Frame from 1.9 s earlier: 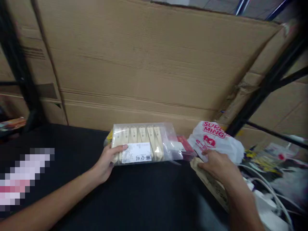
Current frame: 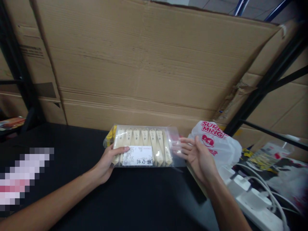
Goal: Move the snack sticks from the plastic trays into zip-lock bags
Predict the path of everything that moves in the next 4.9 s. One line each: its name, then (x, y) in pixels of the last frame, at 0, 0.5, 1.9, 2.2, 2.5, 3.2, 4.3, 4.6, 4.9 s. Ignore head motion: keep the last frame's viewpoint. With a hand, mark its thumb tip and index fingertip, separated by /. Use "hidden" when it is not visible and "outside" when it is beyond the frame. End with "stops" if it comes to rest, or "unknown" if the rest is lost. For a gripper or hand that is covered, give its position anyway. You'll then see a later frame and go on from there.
clear plastic box of beige packets: (143, 146) (144, 150) (166, 151) (167, 151) (162, 149) (162, 150) (165, 151) stops
beige snack packet: (167, 148) (167, 154) hidden hidden hidden hidden hidden hidden hidden
beige snack packet: (198, 181) (191, 153) (174, 130) (174, 131) (169, 131) (167, 134) (170, 137) stops
left hand: (131, 149)/(130, 142) (132, 151)/(129, 143) (146, 151)/(139, 121) (152, 125)/(151, 131) (152, 128)/(156, 119) (155, 129)/(156, 132) (156, 136)/(154, 132) (158, 138)/(158, 132) (158, 135)/(159, 130)
right hand: (192, 136)/(182, 143) (187, 142)/(190, 142) (185, 148)/(192, 130) (189, 137)/(185, 141) (179, 134)/(177, 120) (179, 137)/(176, 137) (181, 138)/(174, 137) (182, 141)/(176, 140) (183, 141)/(177, 140)

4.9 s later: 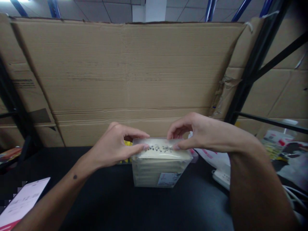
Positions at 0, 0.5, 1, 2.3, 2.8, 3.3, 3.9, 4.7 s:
clear plastic box of beige packets: (159, 164) (160, 163) (160, 164) (158, 163) (132, 144) (71, 156) stops
beige snack packet: (160, 149) (160, 149) (161, 149) (157, 146) (145, 122) hidden hidden hidden
left hand: (150, 147)/(151, 140) (150, 146)/(150, 138) (150, 148)/(150, 140) (147, 141)/(150, 137) (127, 118)/(129, 116) (128, 121)/(131, 122) (118, 155)/(115, 146) (117, 156)/(120, 151)
right hand: (175, 149)/(170, 148) (176, 151)/(169, 146) (177, 148)/(170, 148) (171, 152)/(164, 141) (149, 123)/(154, 127) (147, 139)/(147, 143) (162, 163)/(157, 161) (156, 168)/(159, 176)

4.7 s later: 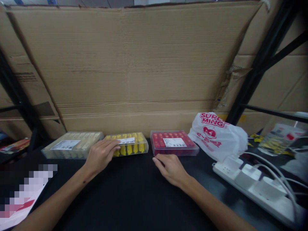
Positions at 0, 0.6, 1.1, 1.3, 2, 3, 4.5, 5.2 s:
clear plastic box for yellow packets: (126, 144) (135, 151) (135, 150) (133, 153) (128, 159) (128, 159) (132, 160) (130, 158)
bunch of yellow snack packets: (132, 144) (141, 149) (144, 146) (143, 148) (138, 155) (138, 155) (140, 156) (145, 155)
left hand: (118, 148)/(121, 143) (122, 157)/(127, 153) (123, 162)/(131, 155) (119, 146)/(120, 134) (118, 144)/(124, 147) (118, 144)/(124, 146) (117, 145)/(125, 147) (121, 144)/(130, 145)
right hand: (155, 159)/(158, 167) (161, 146)/(159, 144) (164, 150)/(163, 141) (163, 149)/(162, 140) (161, 152)/(160, 143) (161, 153)/(159, 144) (166, 148)/(163, 142) (168, 148)/(165, 145)

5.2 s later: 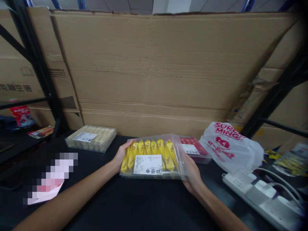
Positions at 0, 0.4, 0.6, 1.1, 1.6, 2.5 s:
clear plastic box for yellow packets: (151, 157) (152, 159) (151, 159) (145, 155) stops
bunch of yellow snack packets: (156, 155) (158, 156) (156, 156) (150, 153) stops
left hand: (134, 142)/(141, 143) (135, 142)/(142, 142) (133, 142)/(139, 142) (130, 140)/(135, 140) stops
right hand: (180, 152)/(177, 148) (173, 157)/(167, 153) (171, 159)/(167, 161) (177, 162)/(174, 165) (171, 179)/(171, 147) (178, 179)/(175, 150)

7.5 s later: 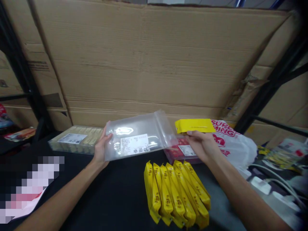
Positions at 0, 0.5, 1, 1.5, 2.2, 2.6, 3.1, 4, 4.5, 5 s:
clear plastic box for yellow packets: (137, 137) (145, 147) (148, 148) (152, 148) (138, 138) (126, 132) (120, 131) (126, 136) (145, 149) (133, 140)
yellow snack packet: (194, 126) (171, 146) (133, 138) (118, 150) (103, 139) (95, 133) (91, 132) (96, 135) (113, 141) (102, 138)
yellow snack packet: (151, 191) (151, 191) (151, 191) (151, 191) (151, 191) (151, 191) (151, 195) (169, 122) (136, 151) (107, 140)
left hand: (113, 133)/(111, 122) (119, 136)/(118, 123) (121, 137)/(119, 124) (125, 139)/(123, 125) (140, 170)/(147, 123) (129, 152)/(127, 116) (127, 150)/(124, 118) (131, 151)/(133, 127) (145, 168)/(158, 153) (137, 157)/(143, 137)
right hand: (187, 132)/(189, 121) (177, 156)/(170, 150) (135, 145)/(137, 150) (133, 152)/(129, 146) (157, 114)/(136, 132) (165, 131)/(165, 137) (140, 162)/(146, 162) (178, 116)/(183, 117) (141, 159)/(136, 150) (161, 125)/(160, 125)

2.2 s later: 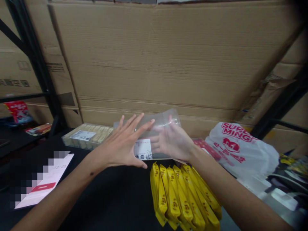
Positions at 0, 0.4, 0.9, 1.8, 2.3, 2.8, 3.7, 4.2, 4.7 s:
clear plastic box for yellow packets: (145, 138) (133, 132) (127, 131) (133, 136) (152, 149) (140, 140) (138, 137) (152, 152) (144, 144)
yellow snack packet: (111, 137) (104, 132) (100, 131) (104, 134) (120, 140) (110, 137) (107, 138) (120, 145) (114, 142)
yellow snack packet: (158, 194) (158, 194) (156, 197) (177, 123) (143, 151) (115, 139) hidden hidden hidden
yellow snack packet: (167, 196) (167, 196) (167, 196) (167, 196) (167, 196) (167, 196) (194, 124) hidden hidden
left hand: (146, 171)/(154, 123) (135, 152)/(135, 116) (134, 149)/(131, 118) (137, 151)/(140, 127) (151, 169)/(165, 155) (143, 157)/(150, 137) (141, 154)/(145, 133) (153, 172)/(167, 160) (147, 162)/(154, 143)
right hand: (165, 115)/(143, 132) (172, 132)/(173, 139) (146, 163)/(152, 163) (187, 118)/(193, 118) (147, 160)/(142, 151) (169, 126)/(168, 127) (185, 129)/(191, 130) unknown

